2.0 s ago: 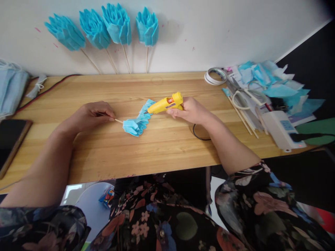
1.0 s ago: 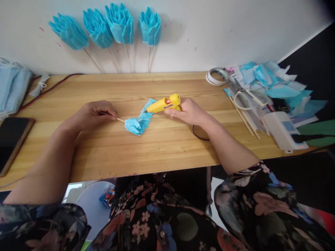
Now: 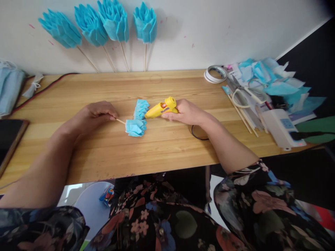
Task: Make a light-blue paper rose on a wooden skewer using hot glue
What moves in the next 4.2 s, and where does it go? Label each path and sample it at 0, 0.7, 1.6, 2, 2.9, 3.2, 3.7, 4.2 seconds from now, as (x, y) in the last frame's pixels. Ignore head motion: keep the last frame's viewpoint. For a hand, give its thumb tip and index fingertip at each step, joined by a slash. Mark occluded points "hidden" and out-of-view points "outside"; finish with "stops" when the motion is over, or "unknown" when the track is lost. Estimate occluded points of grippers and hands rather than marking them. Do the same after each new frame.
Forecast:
right hand: (159, 116)/(167, 119) (160, 111)/(167, 115) (157, 113)/(162, 114) (159, 113)/(163, 112) (165, 115)/(174, 116) (165, 114)/(173, 116) (159, 116)/(167, 118) (161, 115)/(170, 119)

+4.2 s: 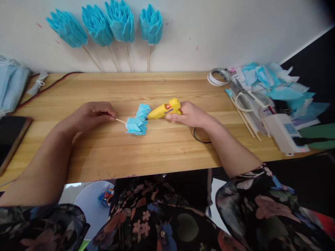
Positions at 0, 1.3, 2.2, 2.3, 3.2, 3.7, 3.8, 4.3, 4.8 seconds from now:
right hand: (164, 116)/(172, 120) (157, 116)/(164, 117) (160, 122)/(160, 119) (159, 122)/(160, 119) (160, 120)/(163, 119) (159, 118)/(162, 117) (159, 118)/(162, 117) (160, 115)/(164, 118) (159, 115)/(164, 118)

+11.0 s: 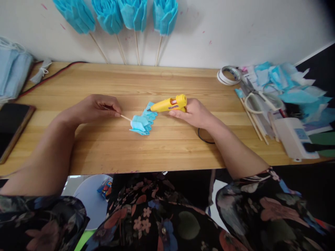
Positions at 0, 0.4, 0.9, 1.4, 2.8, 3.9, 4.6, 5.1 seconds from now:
right hand: (166, 112)/(168, 112) (165, 113)/(167, 112) (164, 115)/(166, 113) (167, 112)/(172, 115) (172, 110)/(175, 114) (167, 117)/(174, 118) (167, 114)/(170, 115) (171, 112)/(177, 114)

